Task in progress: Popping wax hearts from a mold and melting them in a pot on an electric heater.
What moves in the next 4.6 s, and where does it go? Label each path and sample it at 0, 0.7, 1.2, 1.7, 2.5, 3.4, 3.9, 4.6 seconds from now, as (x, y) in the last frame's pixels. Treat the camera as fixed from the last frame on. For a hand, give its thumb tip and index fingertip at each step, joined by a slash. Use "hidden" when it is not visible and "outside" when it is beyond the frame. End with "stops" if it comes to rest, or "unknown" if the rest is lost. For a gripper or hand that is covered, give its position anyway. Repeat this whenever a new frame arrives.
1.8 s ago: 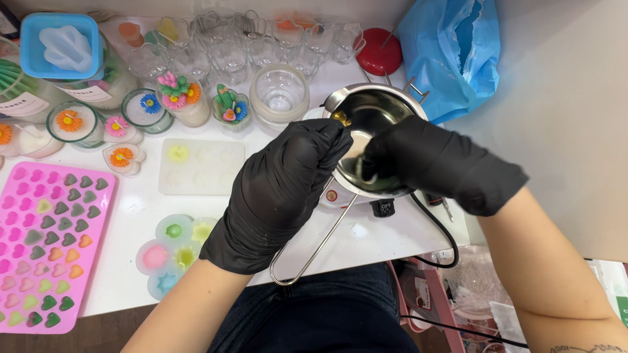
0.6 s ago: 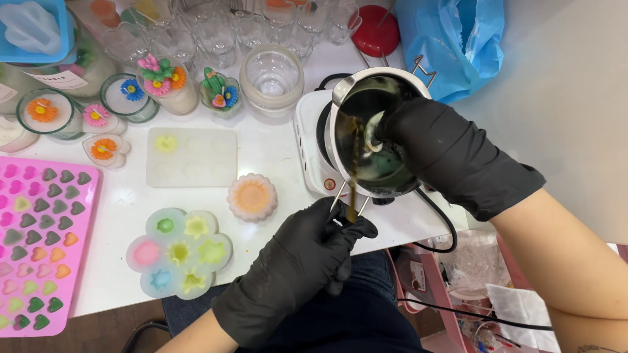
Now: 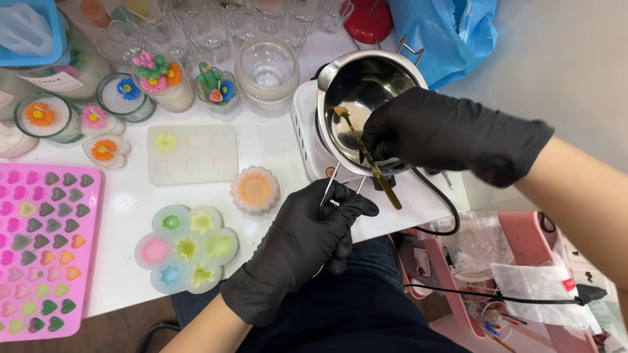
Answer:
steel melting pot with wire handle: (371, 112) (368, 117) (376, 120) (375, 118) (369, 111) (370, 104) (366, 101) (357, 118)
gold stirring spoon: (367, 157) (353, 153) (371, 162) (367, 159) (363, 153) (365, 147) (351, 142) (336, 123)
green-stained white tissue: (379, 120) (404, 119) (422, 112) (442, 104) (421, 148) (384, 162) (437, 150) (452, 117)
left hand: (357, 204)/(367, 212) (354, 209)/(361, 216) (358, 220)/(360, 220) (362, 210)/(365, 217) (362, 201)/(372, 213) (367, 195)/(378, 207) (332, 187)/(329, 160) (349, 104)/(340, 83)
right hand: (362, 146)/(363, 148) (404, 111)/(400, 104) (404, 147)/(382, 135) (462, 107)/(447, 91) (442, 159)/(443, 149) (403, 181)/(403, 169) (472, 141)/(446, 131) (466, 129)/(466, 106)

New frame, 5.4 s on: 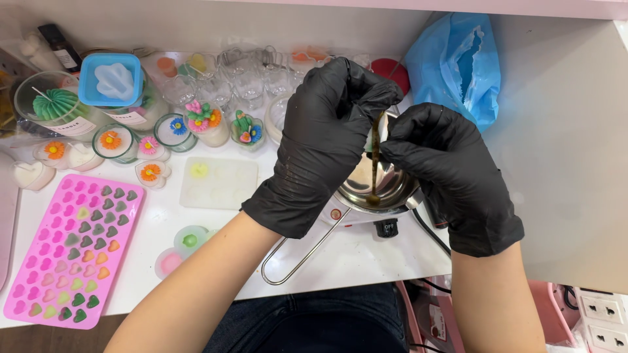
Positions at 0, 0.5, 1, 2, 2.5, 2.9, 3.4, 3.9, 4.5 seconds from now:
gold stirring spoon: (376, 152) (380, 130) (369, 128) (352, 167) (330, 166) stops
green-stained white tissue: (406, 141) (382, 130) (378, 152) (454, 194) (338, 256) (317, 238) stops
round scalloped mold with orange wax: (276, 208) (276, 208) (276, 208) (276, 208) (276, 208) (276, 208) (280, 202) (276, 203) (249, 214)
left hand: (382, 98)/(380, 93) (387, 84)/(380, 87) (364, 81)/(367, 79) (344, 185)/(352, 158) (227, 205)/(227, 179) (140, 271)/(133, 254) (138, 287)/(132, 272) (150, 285)/(142, 266) (172, 299)/(170, 284)
right hand: (395, 149)/(401, 133) (381, 144)/(392, 121) (376, 160)/(383, 140) (473, 193)/(477, 167) (347, 267)/(340, 244) (331, 234)/(334, 213) (275, 231)/(271, 175) (266, 231)/(278, 167) (260, 280)/(230, 256)

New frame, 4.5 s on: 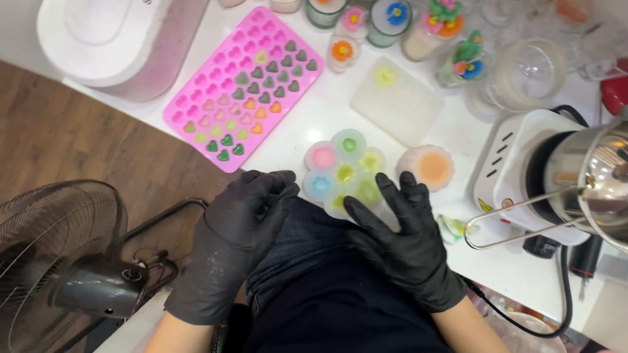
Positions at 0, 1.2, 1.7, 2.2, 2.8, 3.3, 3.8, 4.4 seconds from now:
green-stained white tissue: (451, 228) (451, 228) (434, 226) (431, 228) (451, 125) (468, 143) stops
seven-cavity flower-shaped silicone mold: (344, 174) (344, 174) (344, 174) (344, 174) (344, 174) (344, 174) (339, 175) (333, 146)
left hand: (291, 199)/(290, 180) (230, 223)/(227, 236) (364, 247)/(368, 230) (401, 255)/(405, 217) (458, 129)/(440, 114) (385, 194)/(375, 91) (341, 218)/(295, 163) (327, 192)/(313, 119)
right hand: (362, 228)/(363, 193) (333, 221)/(341, 168) (427, 238)/(439, 224) (427, 234)/(461, 217) (404, 243)/(428, 224) (390, 211)/(438, 168) (351, 226)/(358, 148) (339, 188)/(362, 116)

